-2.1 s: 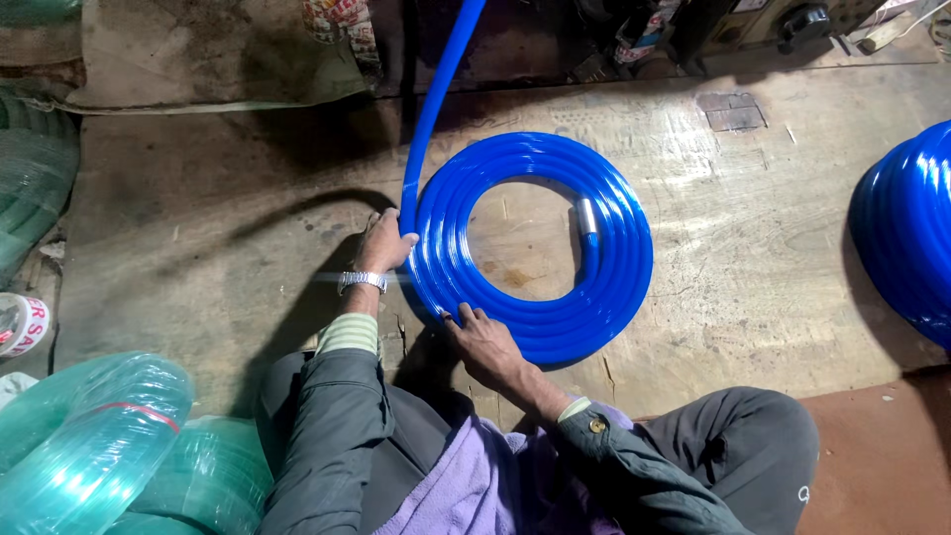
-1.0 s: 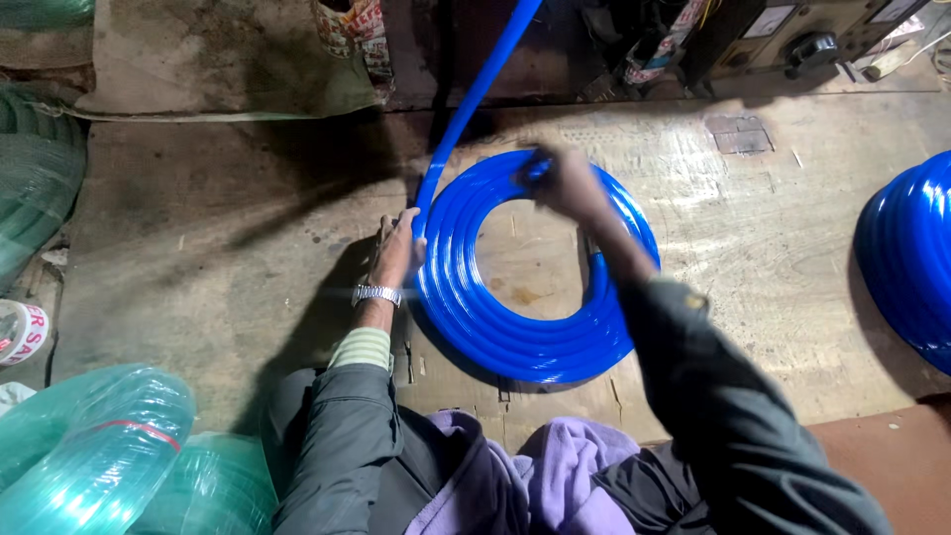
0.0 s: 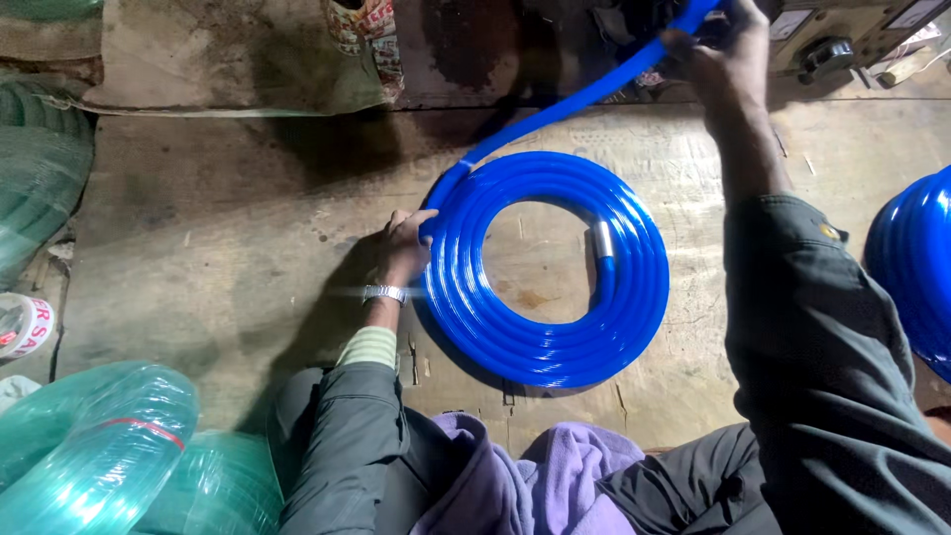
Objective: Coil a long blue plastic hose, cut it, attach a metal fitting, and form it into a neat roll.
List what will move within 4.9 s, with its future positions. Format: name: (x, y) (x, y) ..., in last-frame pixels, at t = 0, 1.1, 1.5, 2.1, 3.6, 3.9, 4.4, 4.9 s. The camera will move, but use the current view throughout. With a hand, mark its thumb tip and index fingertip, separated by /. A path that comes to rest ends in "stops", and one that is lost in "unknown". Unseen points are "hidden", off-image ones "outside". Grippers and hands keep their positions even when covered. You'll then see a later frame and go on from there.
right hand: (661, 34)/(685, 16) (647, 97)/(676, 82) (655, 106)/(677, 92) (640, 122)/(658, 104) (714, 109)/(732, 95) (711, 133)/(736, 114) (702, 158)/(721, 141) (709, 180)/(733, 164)

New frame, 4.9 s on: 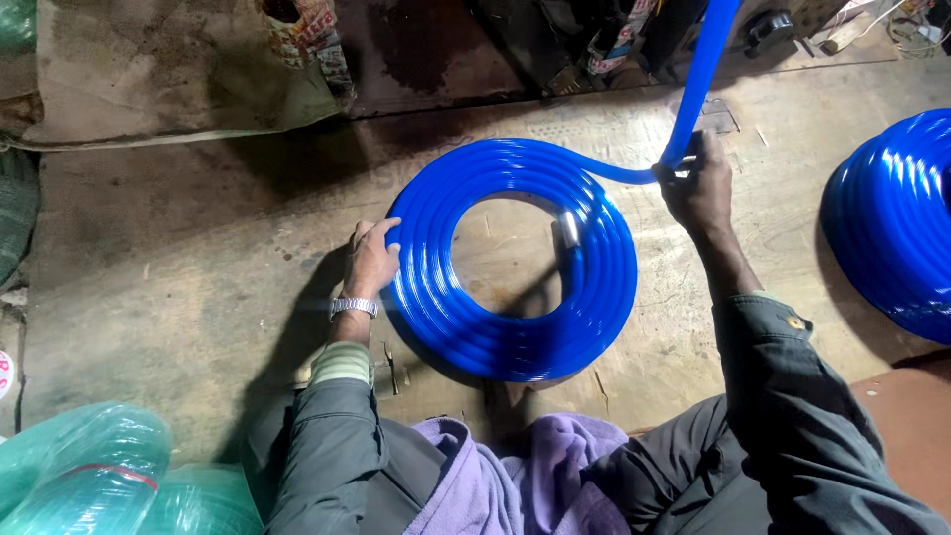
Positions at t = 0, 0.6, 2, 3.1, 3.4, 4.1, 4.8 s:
long blue plastic hose: (510, 259) (510, 259) (509, 260) (519, 262) (528, 264) (563, 268) (557, 272)
left hand: (396, 247)/(400, 220) (396, 248)/(400, 220) (396, 252)/(394, 222) (419, 231)/(419, 233) (476, 211)/(470, 233) (706, 108)/(664, 71) (619, 213)/(643, 200)
right hand: (658, 166)/(678, 149) (655, 182)/(679, 169) (642, 229)/(671, 218) (634, 268)/(643, 246) (630, 275)/(641, 257) (609, 296)/(613, 272) (633, 270)/(633, 262)

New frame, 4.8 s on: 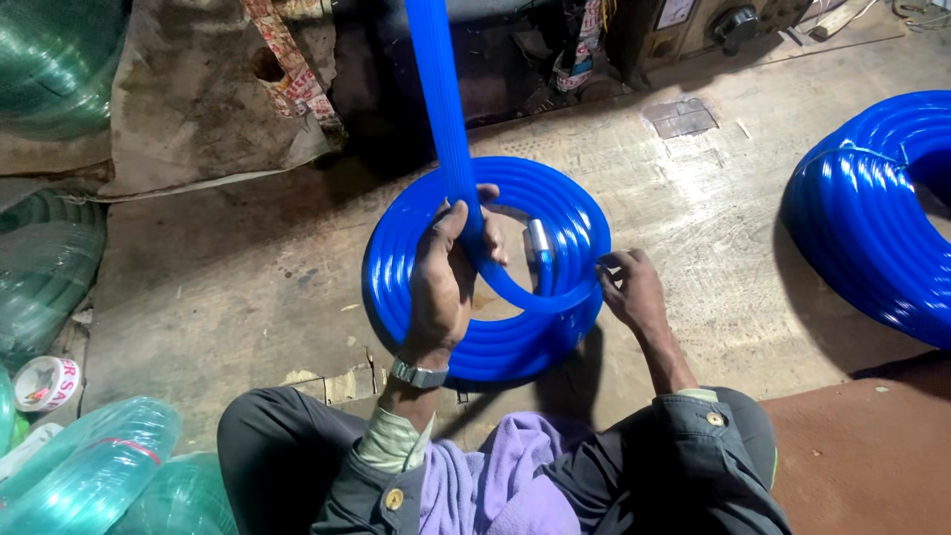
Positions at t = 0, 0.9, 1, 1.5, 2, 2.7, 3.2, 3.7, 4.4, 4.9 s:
left hand: (462, 199)/(497, 189) (493, 263)/(510, 302) (497, 267)/(506, 309) (502, 276)/(506, 321) (489, 281)/(499, 320) (411, 240)/(426, 230) (383, 242)/(388, 226) (365, 271)/(385, 259) stops
right hand: (595, 270)/(595, 262) (616, 264)/(636, 245) (624, 250)/(645, 233) (637, 250)/(655, 234) (617, 273)/(630, 259) (592, 289)/(615, 265) (579, 303)/(604, 283) (549, 372)/(529, 334) (557, 367)/(551, 345) (553, 376)/(549, 356)

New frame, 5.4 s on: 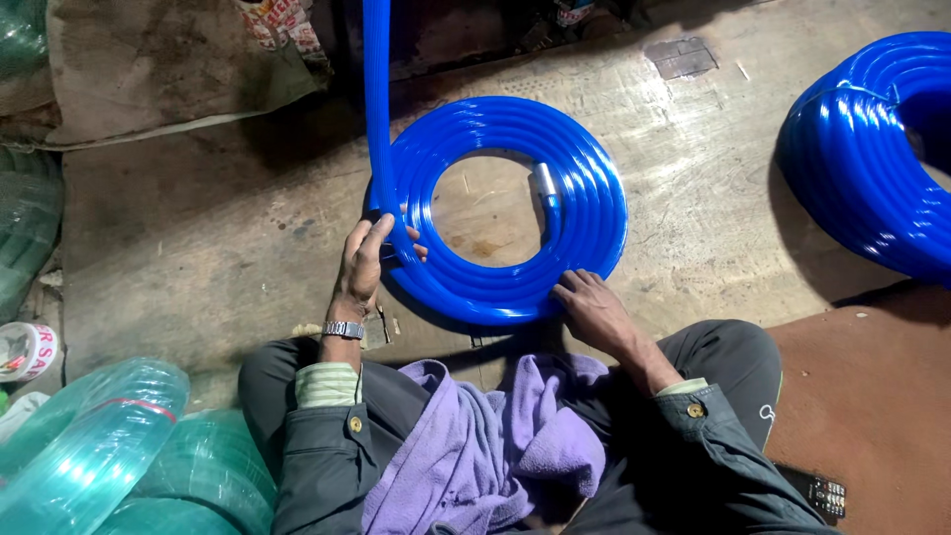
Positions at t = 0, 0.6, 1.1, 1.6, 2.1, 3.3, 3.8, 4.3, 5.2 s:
left hand: (394, 211)/(408, 217) (408, 227)/(421, 241) (404, 234)/(392, 251) (401, 237)/(367, 235) (395, 241)/(363, 223) (385, 232)/(365, 230) (384, 234)/(365, 229) (371, 212)/(349, 194) (372, 190)/(367, 167)
right hand: (566, 318)/(560, 300) (554, 323)/(547, 307) (550, 322)/(539, 310) (547, 323)/(537, 310) (530, 334)/(516, 321) (521, 333)/(504, 316) (518, 333)/(502, 315) (516, 336)/(498, 313) (451, 39)/outside

